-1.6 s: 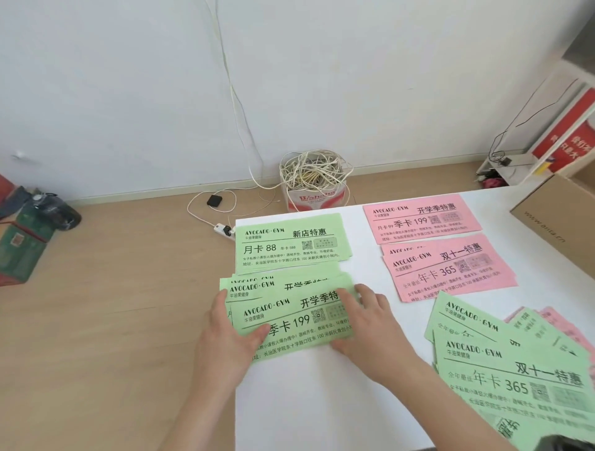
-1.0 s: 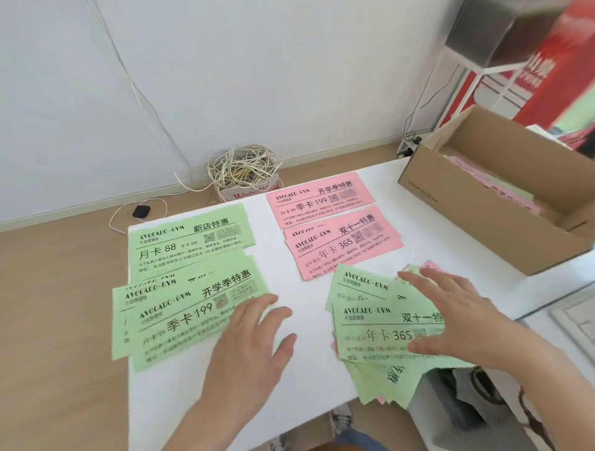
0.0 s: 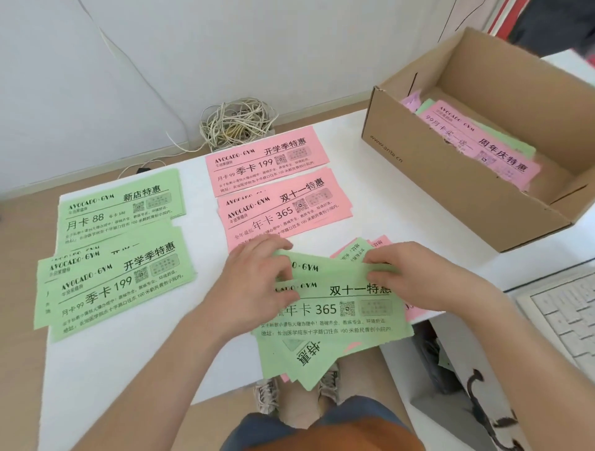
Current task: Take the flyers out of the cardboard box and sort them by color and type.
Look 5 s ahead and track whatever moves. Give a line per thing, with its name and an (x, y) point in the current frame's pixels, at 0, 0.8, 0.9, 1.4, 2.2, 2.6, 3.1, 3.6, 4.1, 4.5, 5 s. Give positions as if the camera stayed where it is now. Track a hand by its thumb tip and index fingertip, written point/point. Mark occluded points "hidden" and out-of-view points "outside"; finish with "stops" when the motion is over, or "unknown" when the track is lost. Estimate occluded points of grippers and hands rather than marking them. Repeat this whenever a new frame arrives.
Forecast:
green 365 annual-card flyers: (330, 305) (149, 355) (137, 363) (128, 358) (130, 356) (120, 358) stops
green 365 annual-card flyers: hidden (360, 294) (360, 294) (360, 294) (360, 294) (360, 294) (334, 298) (336, 295) (379, 287) (393, 257) (367, 265)
left hand: (299, 294)/(289, 283) (194, 378)/(186, 315) (201, 396)/(193, 319) (176, 389)/(168, 328) (165, 380)/(179, 339) (181, 399)/(170, 337) (320, 370)/(316, 354) (297, 316)/(287, 323) (344, 353)/(345, 331) (331, 357)/(314, 313) (328, 384)/(314, 329)
right hand: (366, 272)/(365, 284) (220, 292)/(218, 298) (209, 301)/(210, 303) (202, 355)/(199, 321) (199, 353)/(172, 293) (249, 376)/(232, 299) (348, 335)/(337, 277) (387, 279)/(400, 248) (408, 278)/(408, 236) (425, 242)/(418, 246) (372, 248)/(356, 218)

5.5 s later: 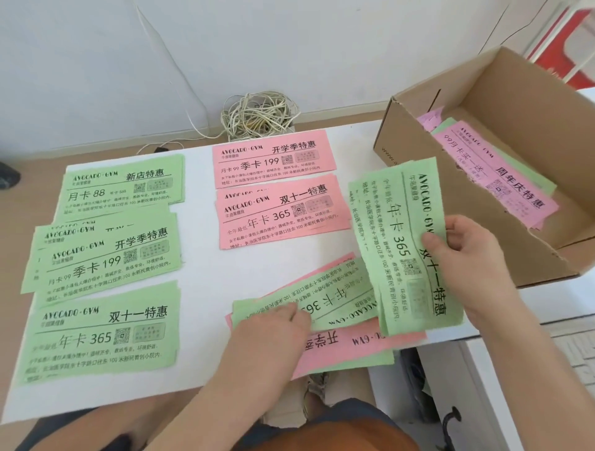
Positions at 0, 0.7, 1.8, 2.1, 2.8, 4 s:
green 365 annual-card flyers: (405, 246) (236, 288) (88, 353) (78, 356) (106, 342) (106, 342)
green 365 annual-card flyer: (311, 302) (232, 291) hidden hidden hidden hidden
pink 199 season-card flyer: (358, 342) (358, 342) (358, 342) (358, 342) (327, 315) (338, 252)
left hand: (292, 328)/(305, 308) (309, 351)/(297, 296) (141, 355)/(135, 320) (156, 347)/(144, 308) (297, 396)/(294, 337) (309, 270)/(307, 256)
right hand: (425, 232)/(419, 226) (268, 282)/(251, 274) (153, 311)/(163, 272) (170, 374)/(173, 328) (351, 370)/(344, 309) (382, 281)/(411, 228)

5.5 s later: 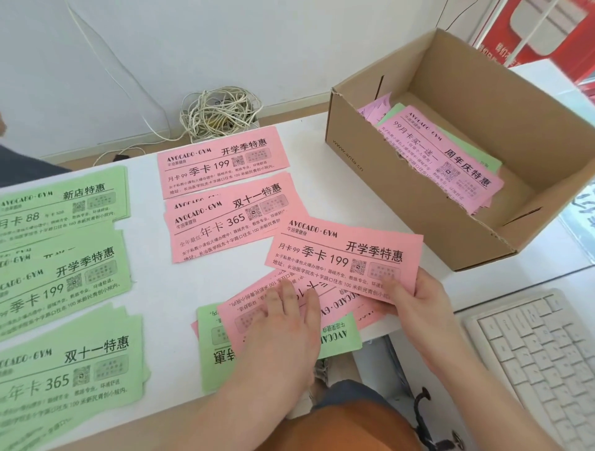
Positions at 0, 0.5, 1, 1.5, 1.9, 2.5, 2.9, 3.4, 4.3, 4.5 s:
pink 199 season-card flyer: (344, 259) (347, 256) (347, 265) (336, 263) (329, 284) (327, 262) (258, 282) (207, 310) hidden hidden
pink 199 season-card flyer: (288, 302) (300, 312) (274, 329) (299, 306) (303, 285) (250, 300) (238, 273) (206, 300) (232, 153) (232, 156)
green 199 season-card flyers: (279, 342) (279, 342) (279, 342) (279, 342) (279, 342) (279, 342) (279, 342) (260, 354) (298, 280) (308, 262)
left hand: (301, 346)/(311, 278) (266, 340)/(277, 328) (268, 286)/(297, 288) (263, 278)/(304, 289) (294, 284)/(283, 259) (241, 274)/(239, 279) (209, 261)/(228, 234) (181, 283)/(196, 284) (219, 131)/(221, 136) (224, 141)/(230, 124)
right hand: (386, 277)/(374, 267) (391, 271)/(387, 255) (342, 266)/(332, 232) (334, 254)/(338, 262) (337, 265)/(333, 254) (336, 267)/(346, 270) (314, 364)/(310, 274) (322, 336)/(294, 301) (338, 330)/(316, 276) (339, 327)/(317, 274)

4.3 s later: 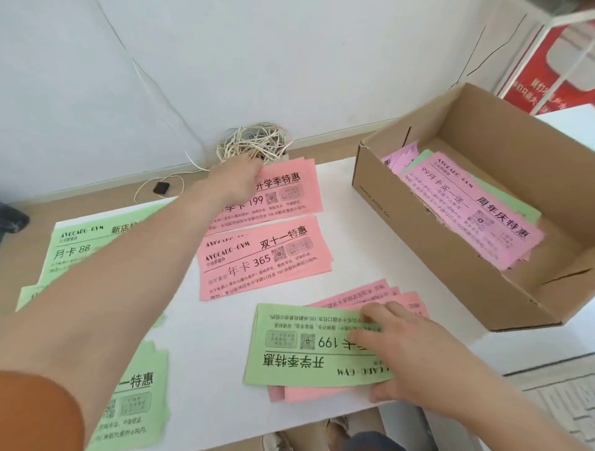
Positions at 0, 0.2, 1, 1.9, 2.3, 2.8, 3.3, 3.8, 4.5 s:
green 199 season-card flyers: (321, 344) (328, 331) (339, 343) (337, 385) (310, 373) (306, 373) (283, 381) (94, 408) (44, 324)
left hand: (252, 175)/(253, 180) (256, 183)/(263, 168) (333, 356)/(319, 373) (295, 286)/(301, 286) (251, 350)/(243, 318) (254, 360)/(247, 333) (230, 346)/(229, 344) (43, 397)/(31, 382) (5, 327)/(0, 333)
right hand: (360, 388)/(339, 325) (361, 385)/(340, 324) (394, 325)/(410, 291) (363, 353)/(353, 302) (344, 334)/(342, 332) (340, 334)/(343, 332) (315, 330)/(329, 329) (208, 335)/(210, 340) (157, 280)/(145, 280)

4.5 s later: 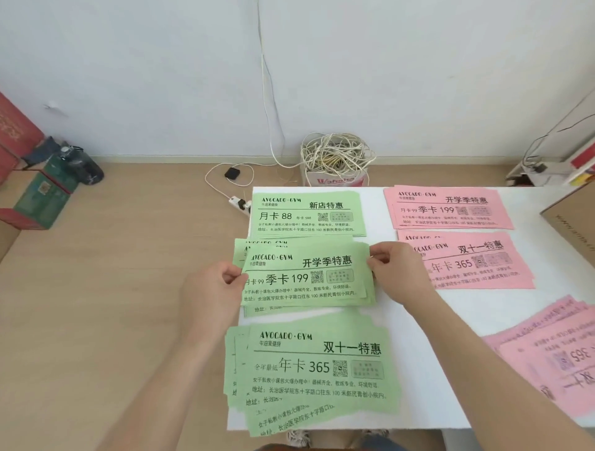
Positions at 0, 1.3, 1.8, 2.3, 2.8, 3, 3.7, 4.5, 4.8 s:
pink 365 annual-card flyers: (558, 363) (551, 357) (539, 361) (544, 360) outside (561, 384) (487, 352) (536, 348) (505, 342)
pink anniversary flyers: hidden (563, 326) (582, 323) (590, 347) outside outside (580, 382) outside outside
left hand: (244, 271)/(247, 276) (560, 424)/(520, 386) (554, 397)/(551, 350) (528, 412)/(539, 379) outside outside (507, 418)/(487, 359) (502, 324)/(552, 280) (496, 365)/(563, 319)
right hand: (372, 260)/(361, 257) (568, 387)/(547, 378) outside outside outside outside (581, 397)/(567, 336) outside (590, 366)/(588, 328)

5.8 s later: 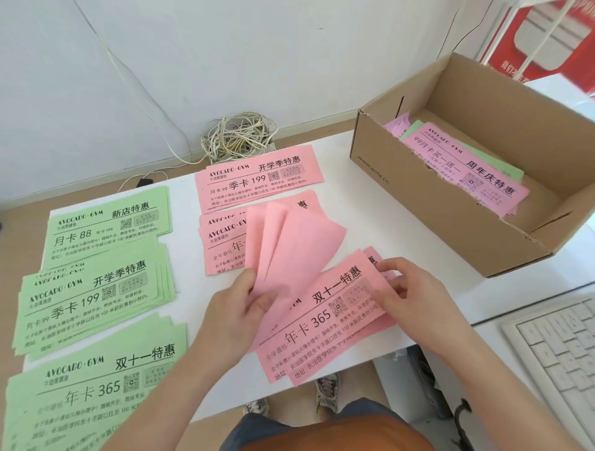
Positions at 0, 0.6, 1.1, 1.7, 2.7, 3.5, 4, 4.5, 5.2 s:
pink 365 annual-card flyers: (290, 260) (284, 258) (298, 244) (279, 222) (266, 241) stops
pink anniversary flyer: hidden (335, 310) (339, 312) (334, 316) (455, 318) (412, 275) (318, 329) (303, 327) (347, 308)
pink anniversary flyers: (344, 342) (344, 342) (344, 342) (344, 342) (326, 312) (240, 283) (301, 301) (281, 303) (337, 277)
left hand: (278, 286)/(257, 296) (279, 295)/(247, 240) (286, 306)/(303, 261) (257, 242)/(310, 218) (294, 357)/(285, 329) (217, 339)/(217, 335) (255, 413)/(285, 362) (282, 377)/(292, 331) (438, 133)/(447, 130)
right hand: (372, 288)/(369, 270) (358, 272)/(377, 249) (385, 288)/(383, 265) (383, 285)/(388, 287) (473, 294)/(455, 293) (478, 308)/(465, 316) (373, 324)/(378, 341) (371, 290)/(367, 321) (540, 152)/(566, 97)

